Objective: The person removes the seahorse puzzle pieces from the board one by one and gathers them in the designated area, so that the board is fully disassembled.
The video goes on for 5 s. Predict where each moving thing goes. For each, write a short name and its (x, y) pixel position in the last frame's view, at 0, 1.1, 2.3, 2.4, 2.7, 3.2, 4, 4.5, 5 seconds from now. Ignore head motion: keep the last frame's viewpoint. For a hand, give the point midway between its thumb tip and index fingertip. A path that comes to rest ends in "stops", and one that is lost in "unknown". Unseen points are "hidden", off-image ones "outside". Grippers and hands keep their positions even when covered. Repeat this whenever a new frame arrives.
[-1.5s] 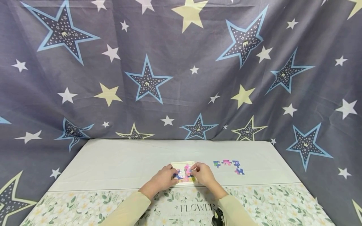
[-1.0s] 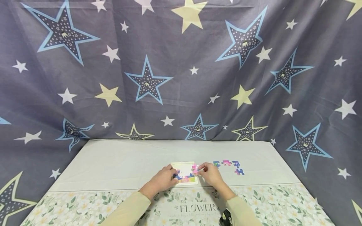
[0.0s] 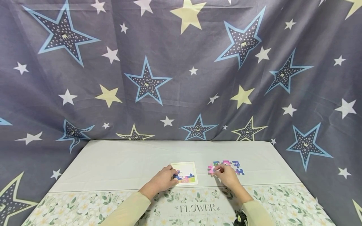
pink puzzle piece: (212, 170) (224, 171) stops
right hand: (211, 171) (224, 172) (227, 173) stops

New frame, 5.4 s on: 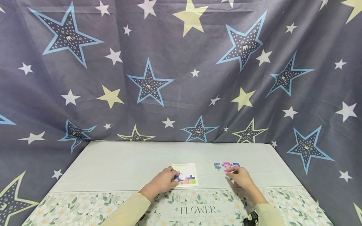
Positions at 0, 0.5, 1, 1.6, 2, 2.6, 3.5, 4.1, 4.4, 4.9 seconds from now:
right hand: (223, 172) (210, 171) (197, 171) (183, 172) (179, 173) stops

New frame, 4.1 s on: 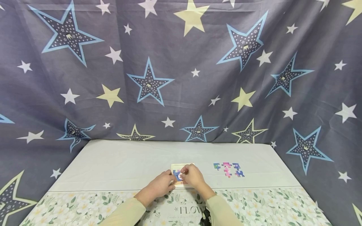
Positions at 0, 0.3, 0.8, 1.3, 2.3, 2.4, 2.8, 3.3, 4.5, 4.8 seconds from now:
blue and white puzzle piece: (178, 174) (178, 173) (178, 173) (181, 172) (195, 172) (197, 171) (203, 172) (210, 173) (218, 174) (219, 174)
right hand: (178, 174) (178, 173) (179, 172) (182, 171) (196, 171) (197, 171) (204, 172) (211, 173) (220, 173) (220, 173)

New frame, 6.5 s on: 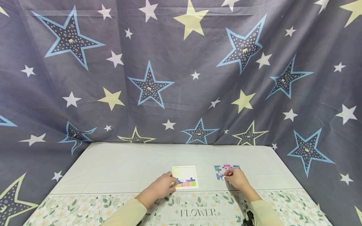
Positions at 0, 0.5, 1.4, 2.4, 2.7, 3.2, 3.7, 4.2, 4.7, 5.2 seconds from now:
left hand: (173, 187) (174, 187) (174, 187) (174, 186) (175, 185) (179, 184) (182, 186) stops
right hand: (221, 176) (220, 176) (218, 176) (207, 176) (202, 177) (194, 180) (189, 182) stops

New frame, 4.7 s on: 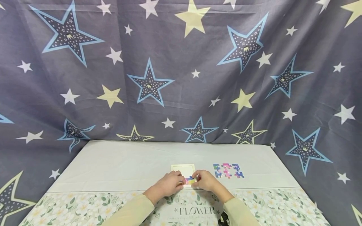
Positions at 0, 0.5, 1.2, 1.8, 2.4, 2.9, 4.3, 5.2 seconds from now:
blue and yellow-green puzzle piece: (191, 180) (192, 180) (191, 180) (193, 178) (199, 178) (204, 178) (221, 179) (233, 183)
right hand: (188, 181) (189, 181) (189, 180) (191, 179) (197, 178) (202, 179) (219, 180) (230, 183)

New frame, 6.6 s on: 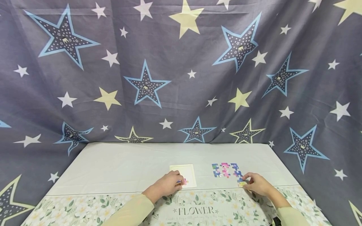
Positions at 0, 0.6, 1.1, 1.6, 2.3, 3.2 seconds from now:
right hand: (239, 183) (239, 182) (239, 183) (239, 182) (239, 182) (219, 175)

